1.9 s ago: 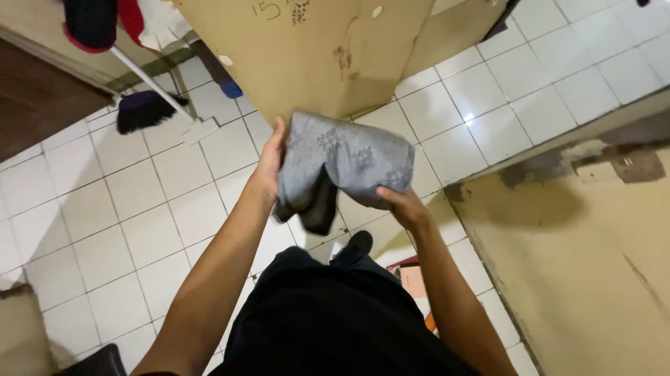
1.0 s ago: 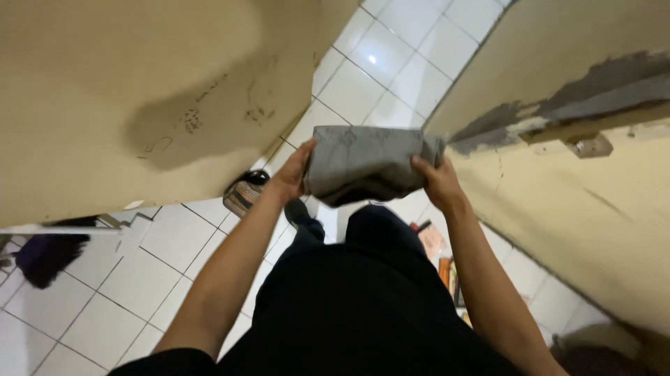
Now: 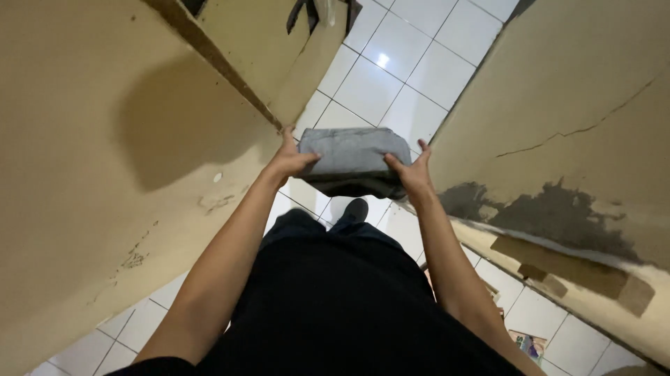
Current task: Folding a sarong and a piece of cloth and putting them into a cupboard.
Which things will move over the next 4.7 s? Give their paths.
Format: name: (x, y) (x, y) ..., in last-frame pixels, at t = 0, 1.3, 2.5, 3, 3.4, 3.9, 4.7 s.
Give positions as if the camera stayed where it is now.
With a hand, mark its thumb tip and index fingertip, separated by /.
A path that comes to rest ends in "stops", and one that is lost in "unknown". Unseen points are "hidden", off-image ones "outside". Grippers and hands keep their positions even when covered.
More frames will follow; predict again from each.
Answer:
grey and black striped sarong: (353, 160) (432, 2) outside outside outside outside outside
left hand: (320, 153)/(291, 123) outside outside outside outside outside outside
right hand: (386, 156)/(419, 141) outside outside outside outside outside outside

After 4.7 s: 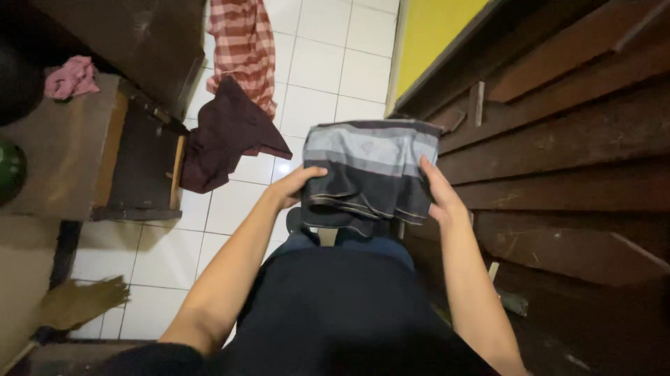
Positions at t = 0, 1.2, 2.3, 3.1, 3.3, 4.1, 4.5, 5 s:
grey and black striped sarong: (368, 174) (391, 45) outside outside outside outside outside outside
left hand: (324, 173)/(326, 170) (365, 22)/(363, 33) outside outside outside outside outside outside
right hand: (423, 158)/(412, 160) (434, 11)/(432, 10) outside outside outside outside outside outside

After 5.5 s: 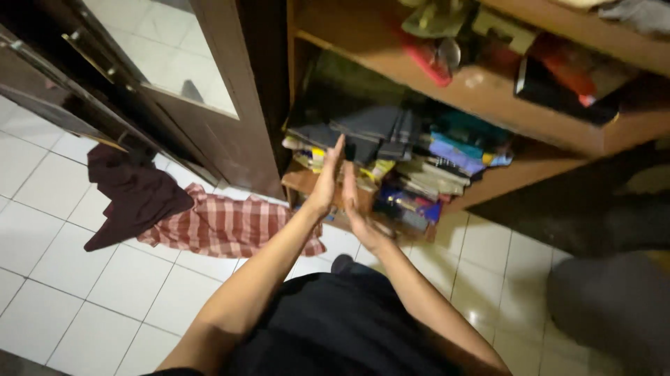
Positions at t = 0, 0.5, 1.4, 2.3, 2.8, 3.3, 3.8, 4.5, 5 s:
red and pink checked sarong: (230, 225) (230, 225) (230, 225) (230, 225) (230, 225) (230, 225) (279, 235) (240, 283) (230, 338)
left hand: (345, 156)/(343, 136) (325, 222)/(385, 229) (373, 360)/(389, 334) outside outside/(306, 374) (320, 313)/(319, 308) (297, 307)/(297, 304) (303, 310)/(283, 314) outside
right hand: (347, 199)/(355, 160) (362, 299)/(291, 262) (394, 345)/(333, 320) outside/(318, 359) (344, 304)/(334, 315) (335, 272)/(332, 272) (317, 251)/(313, 245) (292, 304)/(288, 304) (260, 321)/(245, 316)

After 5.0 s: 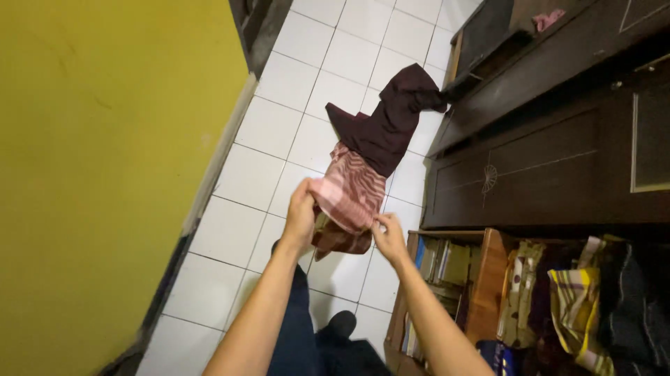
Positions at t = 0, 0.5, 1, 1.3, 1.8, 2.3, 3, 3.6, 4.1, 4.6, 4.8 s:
red and pink checked sarong: (348, 204) (318, 153) (352, 108) (328, 88) (313, 39) outside outside outside outside outside outside
left hand: (317, 201)/(325, 195) (252, 123)/(267, 120) (263, 63)/(270, 65) outside outside outside outside outside outside outside outside
right hand: (370, 232)/(373, 217) (355, 123)/(343, 119) (395, 52)/(390, 43) (384, 24)/(374, 19) outside outside outside outside outside outside outside

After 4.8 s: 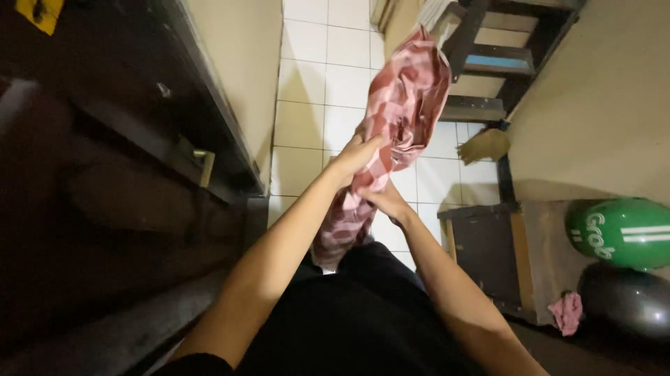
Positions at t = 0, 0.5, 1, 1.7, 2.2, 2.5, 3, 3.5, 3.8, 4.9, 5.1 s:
red and pink checked sarong: (385, 141) (347, 93) (341, 64) outside outside outside outside outside outside outside outside
left hand: (384, 134)/(384, 132) (342, 133)/(331, 88) (331, 0)/(338, 5) outside outside outside outside outside outside outside outside
right hand: (359, 191)/(371, 161) (390, 57)/(368, 58) (367, 36)/(350, 55) outside outside outside outside outside outside outside outside

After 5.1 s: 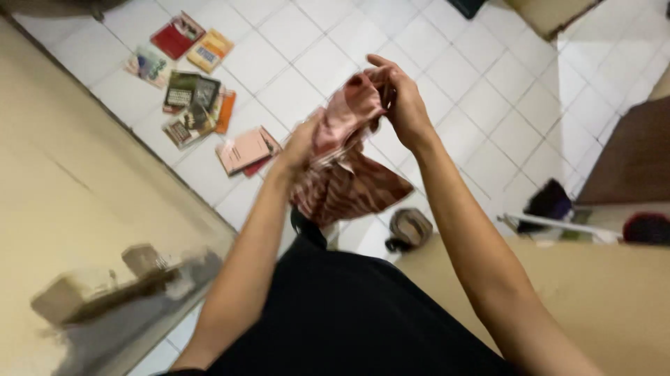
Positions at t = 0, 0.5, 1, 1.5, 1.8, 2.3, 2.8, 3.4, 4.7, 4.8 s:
red and pink checked sarong: (345, 151) (320, 98) (368, 57) (383, 9) outside outside outside outside outside outside
left hand: (321, 108)/(341, 128) (310, 75)/(325, 77) (361, 31)/(367, 37) outside outside outside outside outside outside outside
right hand: (394, 73)/(369, 61) (341, 81)/(330, 55) (394, 4)/(377, 10) outside outside outside outside outside outside outside

